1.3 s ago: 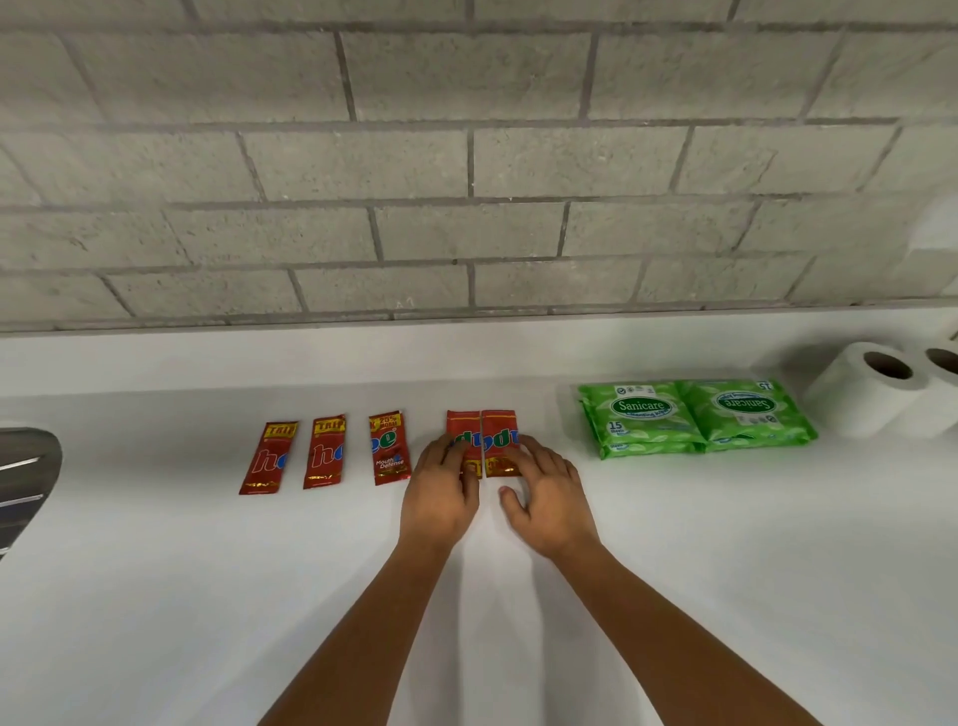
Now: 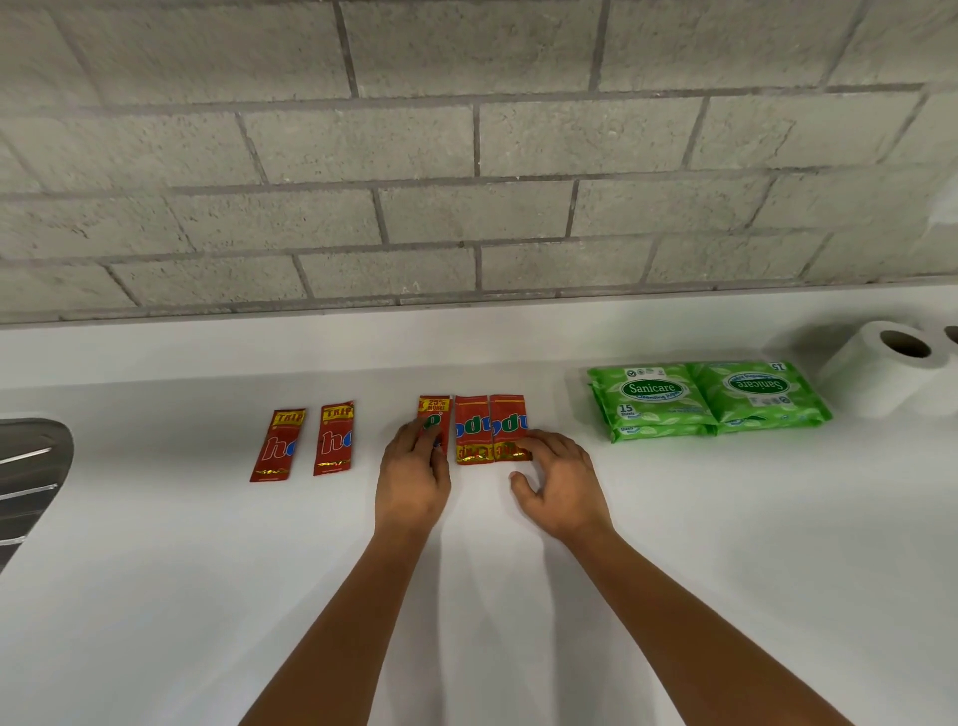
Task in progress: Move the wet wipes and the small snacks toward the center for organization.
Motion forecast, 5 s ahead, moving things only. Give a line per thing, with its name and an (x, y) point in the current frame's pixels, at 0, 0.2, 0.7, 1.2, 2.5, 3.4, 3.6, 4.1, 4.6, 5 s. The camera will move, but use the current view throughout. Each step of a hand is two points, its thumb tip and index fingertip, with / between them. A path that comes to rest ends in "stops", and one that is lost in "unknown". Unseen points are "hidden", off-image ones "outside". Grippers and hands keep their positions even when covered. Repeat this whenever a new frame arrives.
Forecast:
red sachet with yellow top: (334, 439) (334, 439) (334, 439) (334, 439) (406, 434) stops
red sachet with yellow top: (278, 445) (278, 445) (278, 445) (278, 445) (278, 445) (278, 445) (280, 444) (361, 437) (372, 438) (373, 438)
left hand: (438, 446)/(434, 423) (440, 449)/(436, 428) (443, 447)/(438, 425) (444, 454)/(439, 431) (404, 463)/(399, 437) (357, 461)/(336, 441) (293, 479)/(281, 459) (365, 464)/(360, 445) stops

